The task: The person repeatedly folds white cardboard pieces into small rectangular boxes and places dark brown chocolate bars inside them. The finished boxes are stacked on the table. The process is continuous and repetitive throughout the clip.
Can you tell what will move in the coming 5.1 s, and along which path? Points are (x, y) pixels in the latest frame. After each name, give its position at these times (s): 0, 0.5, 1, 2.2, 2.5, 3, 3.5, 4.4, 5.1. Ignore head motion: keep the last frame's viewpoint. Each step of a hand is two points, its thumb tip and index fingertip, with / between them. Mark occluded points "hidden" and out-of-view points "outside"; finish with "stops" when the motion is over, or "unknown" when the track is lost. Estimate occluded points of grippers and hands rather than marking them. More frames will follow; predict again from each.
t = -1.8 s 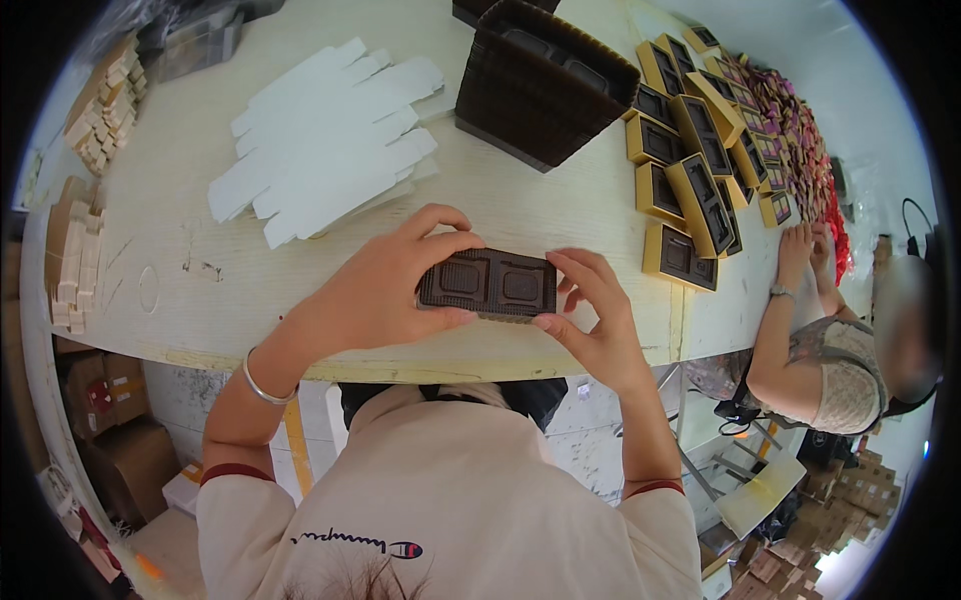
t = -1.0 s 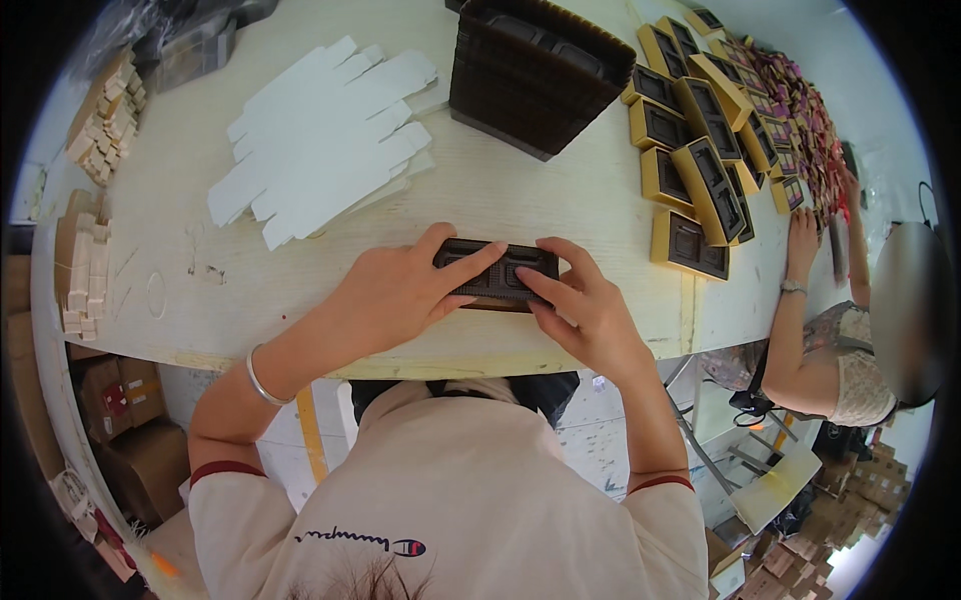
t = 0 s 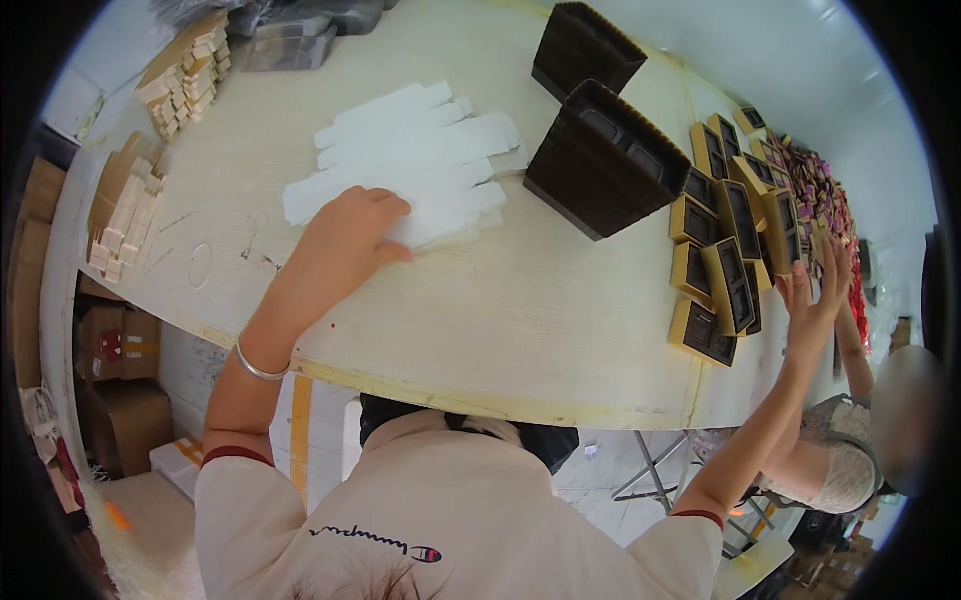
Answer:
dark brown plastic insert tray: (787, 229) (758, 272) stops
gold cardboard box: (779, 234) (763, 272) stops
white and gold folding cardboard box: (402, 169) (398, 174) (395, 180) (382, 203) (392, 212) (537, 339) (530, 357) (545, 347) (533, 351)
left hand: (398, 251)/(400, 207) (384, 248)/(387, 220) (351, 238)/(351, 230) (352, 274)/(356, 261) (337, 268)/(344, 258) (485, 400)/(504, 387) (485, 422)/(498, 400) (499, 400)/(510, 360) (515, 311)/(548, 304)
right hand: (800, 262)/(825, 237) (534, 311)/(535, 278) (456, 271)/(449, 218) (424, 265)/(436, 240) (429, 277)/(432, 259) (566, 409)/(569, 389) (540, 426)/(543, 404) (529, 405)/(522, 389) (547, 384)/(545, 365)

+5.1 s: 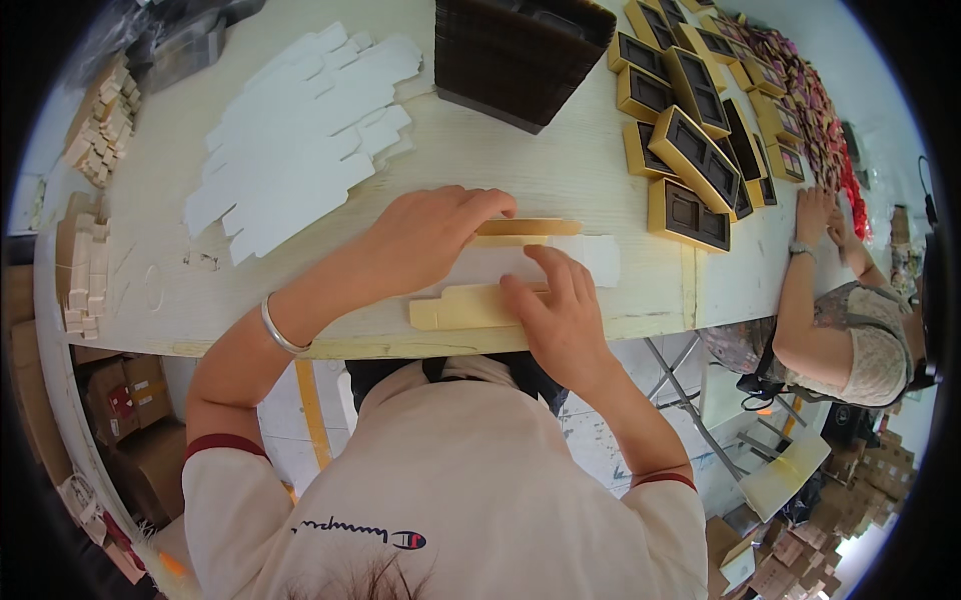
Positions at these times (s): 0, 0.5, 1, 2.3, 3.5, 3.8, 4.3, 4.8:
white and gold folding cardboard box: (493, 270) (484, 300) (477, 270) (498, 263) (500, 251) (501, 251) (509, 255) (491, 264)
left hand: (464, 231)/(498, 214) (460, 269)/(493, 255) (436, 274)/(459, 259) (482, 338)/(492, 336) (494, 344)/(487, 328) (474, 338)/(483, 326) (449, 340)/(469, 330) (442, 306)/(455, 290)
right hand: (520, 305)/(511, 283) (509, 357)/(496, 338) (506, 312)/(496, 300) (515, 358)/(494, 317) (511, 340)/(508, 310) (511, 346)/(505, 325) (518, 348)/(509, 333) (523, 347)/(501, 307)

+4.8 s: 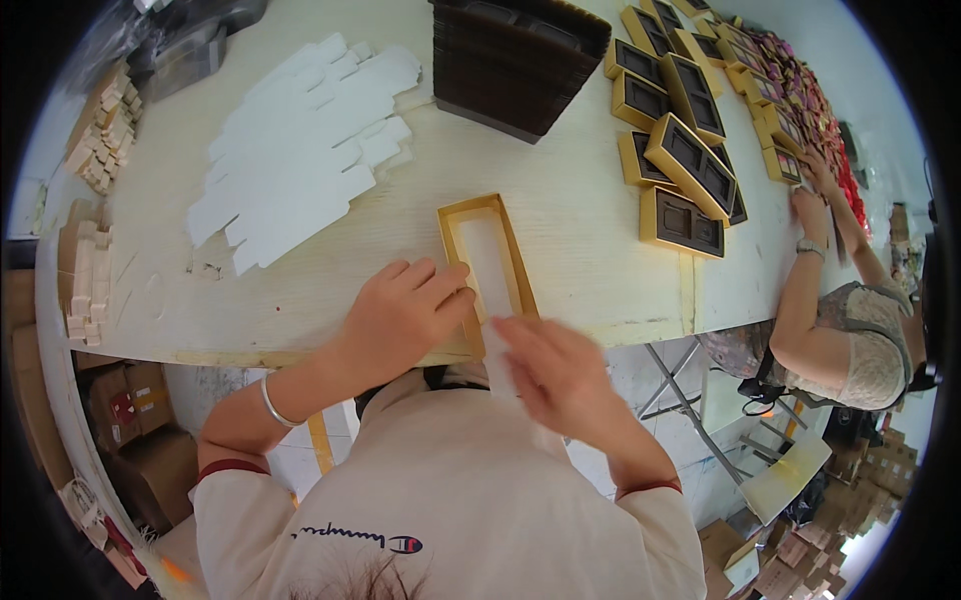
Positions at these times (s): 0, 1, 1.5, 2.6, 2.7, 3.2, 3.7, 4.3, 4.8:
white and gold folding cardboard box: (490, 273) (476, 260) (479, 255) (477, 244) (484, 247) (503, 272) (501, 257) (497, 236) (497, 246)
dark brown plastic insert tray: hidden hidden hidden hidden hidden (523, 24) (523, 24) (531, 25) outside
left hand: (442, 316)/(455, 299) (469, 325)/(471, 320) (482, 324)/(486, 299) (460, 321)/(460, 314) (456, 322)/(455, 315) (464, 343)/(455, 322) (450, 297)/(462, 275) (453, 272)/(483, 218) (454, 277)/(484, 213)
right hand: (522, 355)/(500, 315) (500, 330)/(490, 301) (507, 340)/(496, 325) (504, 332)/(491, 311) (506, 322)/(496, 296) (545, 242)/(519, 212) (601, 95)/(618, 68) (587, 64)/(592, 68) (727, 19)/(717, 18)

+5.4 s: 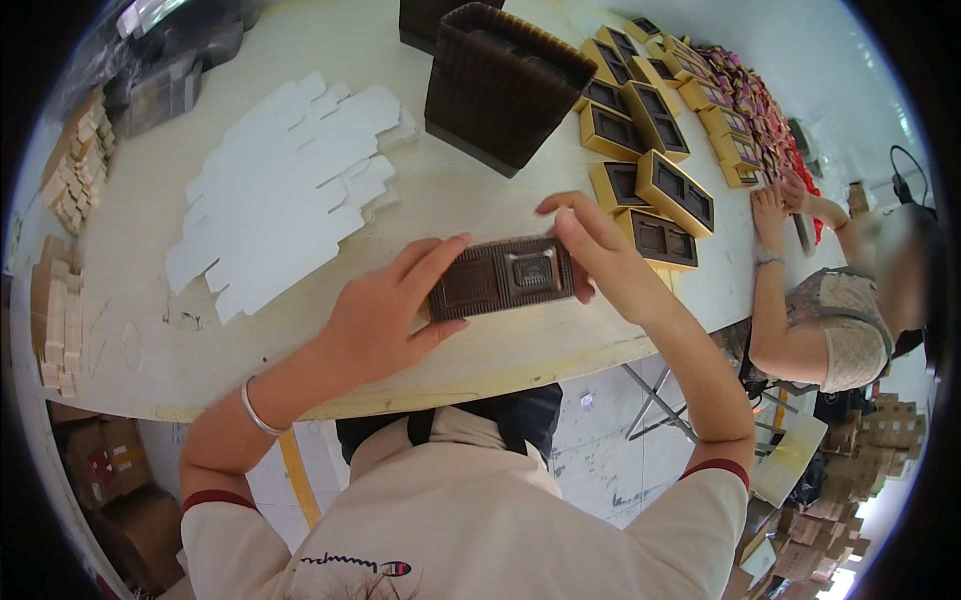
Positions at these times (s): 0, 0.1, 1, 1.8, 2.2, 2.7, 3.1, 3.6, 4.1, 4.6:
white and gold folding cardboard box: (499, 304) (495, 307) (488, 298) (518, 279) (703, 133) (733, 187) (733, 187) hidden hidden hidden
dark brown plastic insert tray: (500, 276) (496, 277) (488, 275) (518, 262) hidden hidden hidden hidden hidden hidden
white and gold folding cardboard box: (282, 192) (282, 192) (282, 192) (282, 192) (273, 196) (451, 315) (472, 287) (472, 313) (475, 325) (499, 321)
left hand: (457, 331)/(463, 246) (452, 324)/(458, 244) (442, 320)/(461, 242) (435, 328)/(464, 264) (297, 288)/(278, 257) (440, 407)/(450, 393) (448, 379)/(464, 362) (449, 397)/(451, 361) (455, 379)/(455, 359) (452, 359)/(472, 301)
right hand: (547, 228)/(539, 224) (539, 284)/(534, 224) (549, 307)/(525, 272) (560, 301)/(551, 262) (688, 161)/(705, 119) (507, 404)/(503, 387) (528, 375)/(539, 354) (509, 379)/(514, 341) (516, 371)/(511, 365) (502, 395)/(495, 314)

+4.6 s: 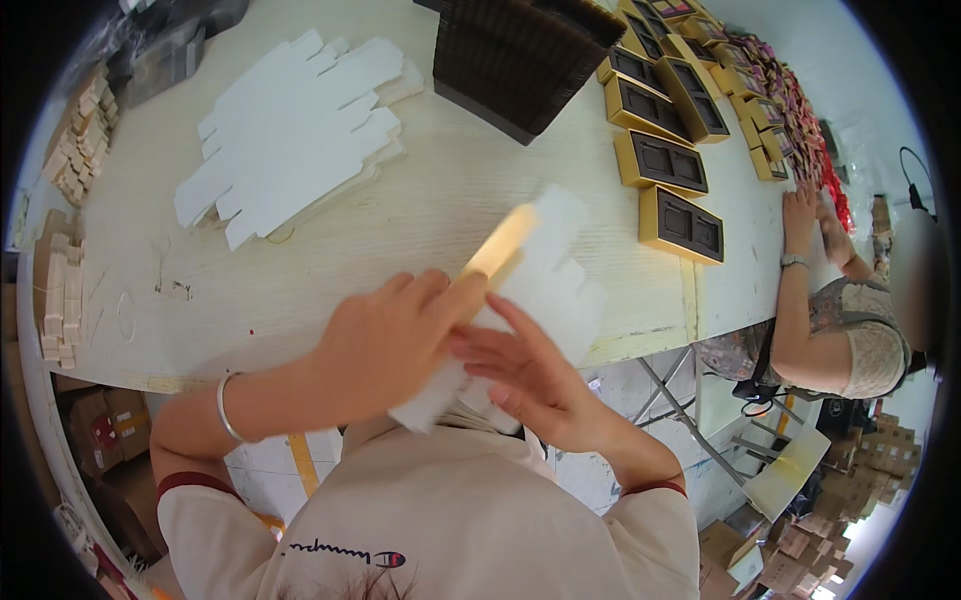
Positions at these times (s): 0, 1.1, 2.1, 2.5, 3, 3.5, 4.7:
white and gold folding cardboard box: (503, 300) (469, 315) (467, 307) (488, 289) (496, 265) (491, 263) (483, 250)
left hand: (449, 339)/(474, 277) (425, 287)/(455, 277) (438, 349)/(449, 303) (432, 375)/(459, 308) (488, 347)/(478, 332) (486, 340)/(477, 334) (477, 326)/(494, 289)
right hand: (500, 382)/(498, 292) (492, 388)/(488, 357) (498, 334)/(481, 311) (494, 376)/(498, 343) (508, 341)/(521, 333) (534, 373)/(509, 343) (508, 332)/(502, 312)

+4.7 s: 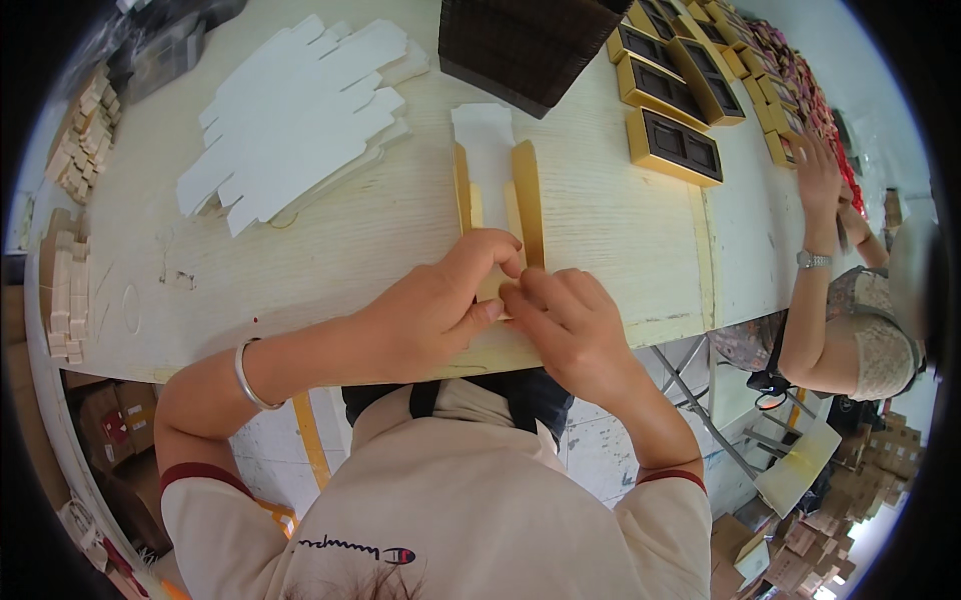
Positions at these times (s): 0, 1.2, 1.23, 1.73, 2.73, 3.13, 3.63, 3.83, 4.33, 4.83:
white and gold folding cardboard box: (495, 232) (509, 242) (504, 229) (495, 241) (479, 257) (480, 247) (483, 245) (479, 268) (496, 249) (480, 248)
left hand: (489, 312)/(506, 272) (443, 301)/(451, 264) (449, 287)/(459, 250) (452, 335)/(462, 293) (484, 331)/(480, 301) (467, 308)/(487, 278) (467, 344)/(465, 324) (437, 318)/(484, 246) (458, 292)/(483, 204) (448, 284)/(442, 146)
right hand: (521, 318)/(515, 297) (565, 288)/(569, 261) (554, 298)/(561, 277) (543, 322)/(527, 296) (506, 337)/(508, 320) (504, 321)/(497, 295) (507, 331)/(499, 322) (546, 327)/(522, 323) (608, 18)/(605, 12) (732, 15)/(728, 32)

